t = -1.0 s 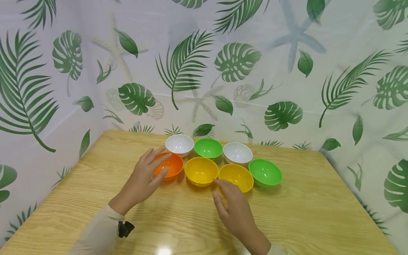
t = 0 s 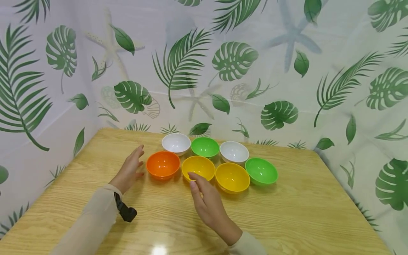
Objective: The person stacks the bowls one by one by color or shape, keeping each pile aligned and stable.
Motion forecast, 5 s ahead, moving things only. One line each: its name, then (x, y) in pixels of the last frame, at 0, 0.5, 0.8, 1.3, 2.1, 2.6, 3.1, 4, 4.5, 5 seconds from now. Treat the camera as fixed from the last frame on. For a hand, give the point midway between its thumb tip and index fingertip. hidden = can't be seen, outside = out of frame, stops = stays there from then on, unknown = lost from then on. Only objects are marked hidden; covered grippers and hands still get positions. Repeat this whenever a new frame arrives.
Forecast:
orange plastic bowl: (163, 165) (163, 165) (163, 165) (163, 165) (166, 162) (167, 163) (167, 163) (179, 164) (188, 163) (194, 167)
left hand: (153, 143) (157, 151) (160, 152) (161, 156) (164, 154) (165, 154) (165, 154) (177, 156) (184, 159) (188, 163)
right hand: (197, 173) (191, 167) (193, 162) (192, 161) (190, 162) (191, 163) (186, 165) (197, 163) (207, 163) (214, 167)

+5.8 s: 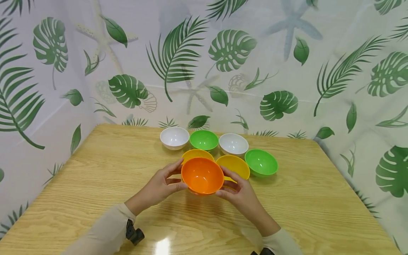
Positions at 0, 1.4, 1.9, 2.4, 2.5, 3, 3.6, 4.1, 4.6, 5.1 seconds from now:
orange plastic bowl: (202, 176) (209, 191) (209, 196) (209, 199) stops
left hand: (195, 167) (202, 182) (203, 188) (202, 192) (202, 192) (202, 193) (201, 193) (200, 187) (194, 184) (193, 167)
right hand: (222, 174) (226, 187) (226, 192) (226, 194) (226, 194) (226, 194) (227, 194) (230, 188) (239, 176) (234, 168)

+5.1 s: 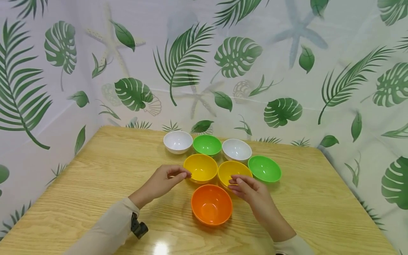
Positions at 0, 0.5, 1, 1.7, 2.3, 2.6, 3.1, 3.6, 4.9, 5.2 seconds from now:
yellow plastic bowl: (200, 168) (200, 168) (200, 168) (200, 168) (201, 168) (201, 168) (201, 165) (201, 160) (202, 161) (206, 163)
left hand: (197, 171) (193, 161) (192, 154) (193, 157) (195, 159) (194, 159) (195, 156) (195, 152) (197, 153) (199, 154)
right hand: (238, 173) (238, 167) (237, 167) (238, 162) (237, 163) (237, 163) (235, 165) (234, 165) (226, 164) (225, 165)

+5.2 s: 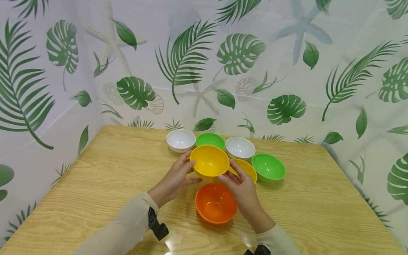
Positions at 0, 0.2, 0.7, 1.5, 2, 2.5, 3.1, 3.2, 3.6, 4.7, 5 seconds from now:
yellow plastic bowl: (210, 161) (212, 162) (218, 160) (221, 164) (221, 170) (223, 175) (222, 184) (221, 185) (219, 190) (216, 197) (216, 199)
left hand: (202, 153) (205, 153) (210, 155) (210, 158) (214, 162) (213, 168) (215, 174) (215, 176) (212, 182) (210, 187) (211, 190)
right hand: (228, 163) (229, 163) (234, 162) (236, 165) (238, 170) (240, 173) (240, 180) (239, 182) (236, 187) (232, 193) (232, 195)

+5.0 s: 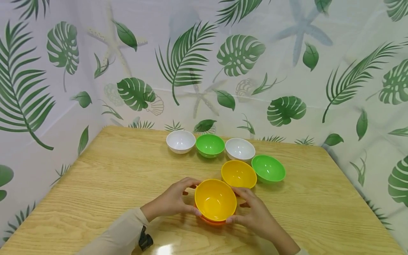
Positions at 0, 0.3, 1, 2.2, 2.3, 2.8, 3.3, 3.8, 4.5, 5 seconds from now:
left hand: (210, 191) (210, 193) (210, 192) (213, 175) (216, 173) (230, 156) (235, 148) stops
right hand: (231, 196) (231, 197) (230, 197) (243, 191) (246, 189) (256, 181) (264, 175) (271, 179) (258, 176) (256, 176)

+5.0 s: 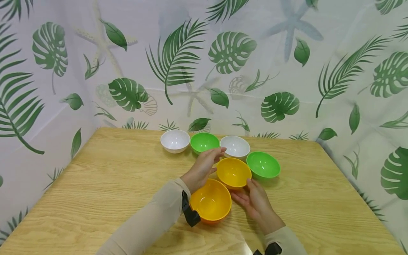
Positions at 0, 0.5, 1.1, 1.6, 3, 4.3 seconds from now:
yellow plastic bowl: (234, 173) (234, 173) (236, 168) (234, 165) (231, 161) (230, 168)
left hand: (228, 147) (228, 147) (226, 145) (224, 146) (221, 148) (220, 158)
right hand: (251, 174) (251, 174) (253, 171) (252, 167) (246, 167) (247, 169)

